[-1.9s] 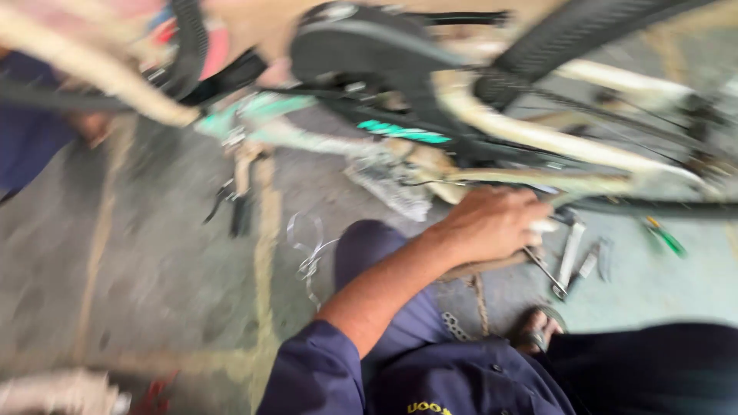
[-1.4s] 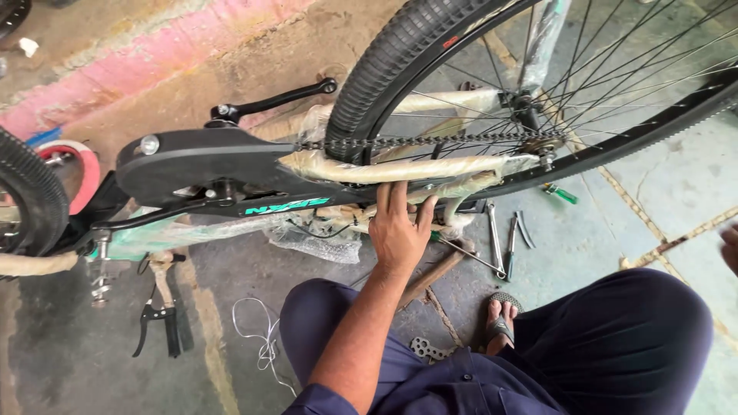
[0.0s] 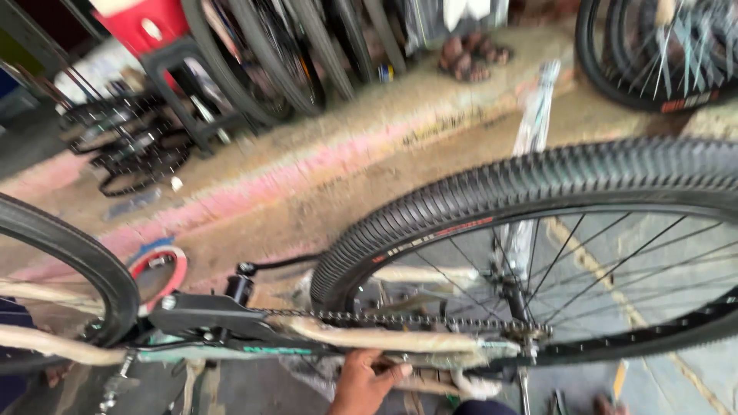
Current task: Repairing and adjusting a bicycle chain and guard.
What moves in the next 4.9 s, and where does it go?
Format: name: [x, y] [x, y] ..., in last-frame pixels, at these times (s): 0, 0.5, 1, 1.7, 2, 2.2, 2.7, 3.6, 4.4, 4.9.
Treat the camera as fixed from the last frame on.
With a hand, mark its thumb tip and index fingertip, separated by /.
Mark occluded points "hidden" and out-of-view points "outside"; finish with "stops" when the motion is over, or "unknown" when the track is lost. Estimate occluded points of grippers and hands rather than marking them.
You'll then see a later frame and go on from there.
left hand: [406, 369]/[399, 346] [404, 375]/[404, 342] [401, 374]/[388, 343] [408, 396]/[399, 356] [405, 394]/[398, 357] [407, 394]/[400, 356] [407, 400]/[402, 365] [391, 391]/[392, 370] [388, 383]/[393, 371] [387, 385]/[392, 367]
right hand: [586, 407]/[591, 372] [717, 379]/outside outside outside outside outside outside outside outside outside

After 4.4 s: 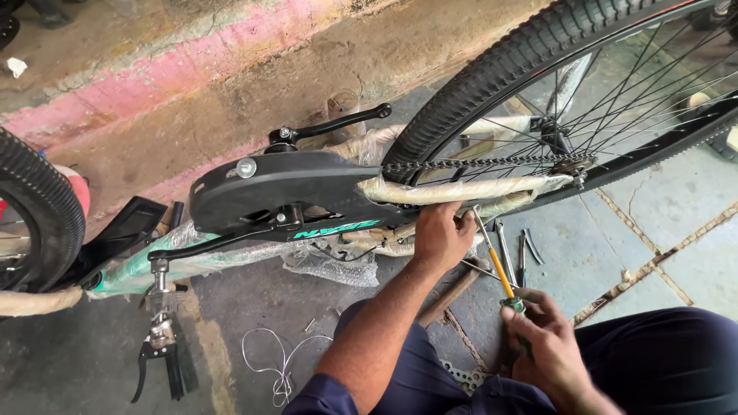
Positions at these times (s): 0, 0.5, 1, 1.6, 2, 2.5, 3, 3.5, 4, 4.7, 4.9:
screwdriver with green handle and yellow shaft: [504, 280] [504, 280] [501, 282] [503, 281] [502, 281] [499, 279] [493, 279] [495, 280] [493, 277] stops
right hand: [517, 305]/[512, 290] [534, 295]/[510, 290] [511, 302]/[506, 289] [525, 296]/[506, 293] [515, 299]/[506, 289] [501, 300]/[503, 287] [514, 289]/[497, 289] [508, 297]/[492, 290] [501, 294]/[501, 282] [508, 281]/[483, 293] [495, 293]/[490, 291]

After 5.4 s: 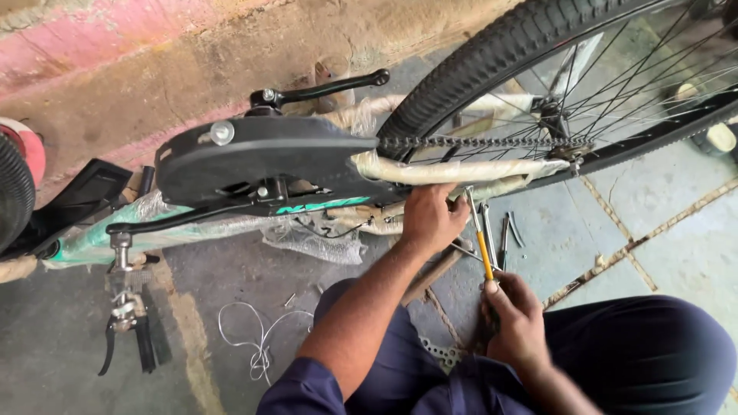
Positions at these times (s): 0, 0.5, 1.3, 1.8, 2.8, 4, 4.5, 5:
screwdriver with green handle and yellow shaft: [488, 269] [485, 270] [480, 272] [482, 272] [483, 269] [442, 324] stops
left hand: [464, 203]/[458, 185] [461, 201]/[460, 191] [462, 199]/[459, 185] [463, 199]/[461, 184] [469, 197]/[465, 186] [476, 182]/[464, 160] [475, 193]/[461, 176] [478, 203]/[465, 186]
right hand: [493, 288]/[488, 280] [493, 289]/[486, 277] [479, 293]/[483, 274] [487, 290]/[483, 275] [479, 295]/[472, 282] [509, 270]/[508, 269] [500, 258]/[504, 258] [501, 207]/[505, 202]

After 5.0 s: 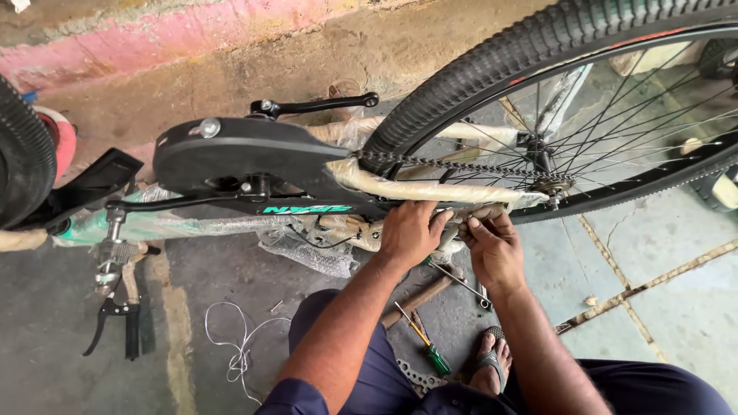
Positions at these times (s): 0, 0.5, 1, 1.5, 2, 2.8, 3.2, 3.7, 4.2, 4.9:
right hand: [475, 221]/[478, 216] [470, 219]/[475, 206] [459, 209]/[459, 203] [460, 206]/[457, 206] [486, 207]/[478, 227] [488, 200]/[471, 206] [483, 201]/[471, 207] [477, 209]/[460, 211] [482, 204]/[458, 210] [494, 204]/[463, 203]

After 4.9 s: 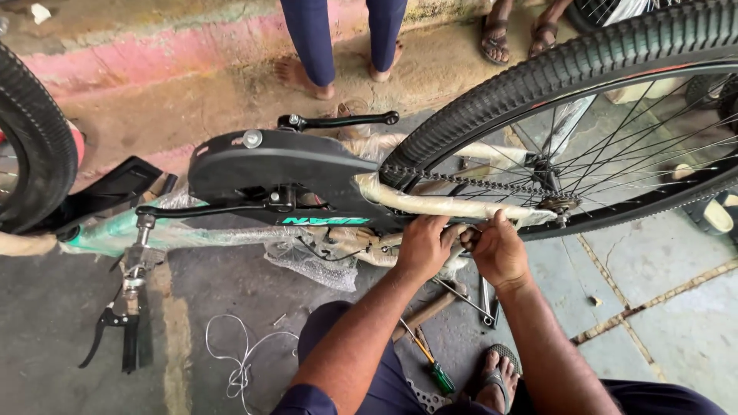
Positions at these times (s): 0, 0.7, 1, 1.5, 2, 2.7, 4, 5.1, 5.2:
screwdriver with green handle and yellow shaft: [429, 357] [429, 357] [429, 357] [429, 357] [429, 357] [429, 357] [429, 357] [403, 333] [406, 320]
left hand: [463, 228]/[456, 212] [462, 225]/[454, 212] [463, 226]/[455, 209] [460, 227]/[454, 207] [466, 232]/[455, 208] [461, 234]/[453, 209] [455, 229]/[445, 210] [460, 221]/[441, 204] [459, 213]/[443, 194]
right hand: [502, 213]/[471, 212] [522, 213]/[490, 212] [488, 214]/[475, 212] [498, 211]/[485, 211] [513, 210]/[489, 211] [504, 212]/[488, 214] [511, 204]/[478, 206] [405, 350]/[406, 343] [406, 353]/[402, 339]

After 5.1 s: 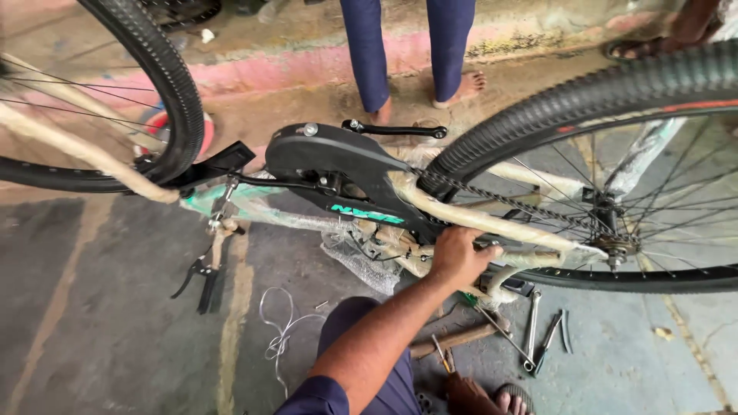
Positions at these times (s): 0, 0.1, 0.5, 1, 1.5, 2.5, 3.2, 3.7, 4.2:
screwdriver with green handle and yellow shaft: [445, 362] [447, 349] [447, 340] [447, 326] [448, 307] [468, 305] [464, 305] [467, 310] [491, 330]
left hand: [502, 250]/[486, 231] [502, 242]/[488, 222] [511, 226]/[491, 208] [525, 227]/[514, 207] [489, 231]/[482, 211] [475, 228]/[471, 213] [474, 223]/[472, 207] [475, 234]/[475, 220] [322, 187]/[310, 163]
right hand: [446, 382]/[449, 374] [446, 384]/[443, 369] [406, 341]/[402, 323] [405, 362]/[408, 357] [440, 317]/[456, 309] [474, 319]/[471, 306] [477, 313]/[458, 304] [481, 315]/[460, 310] [535, 343]/[543, 328]

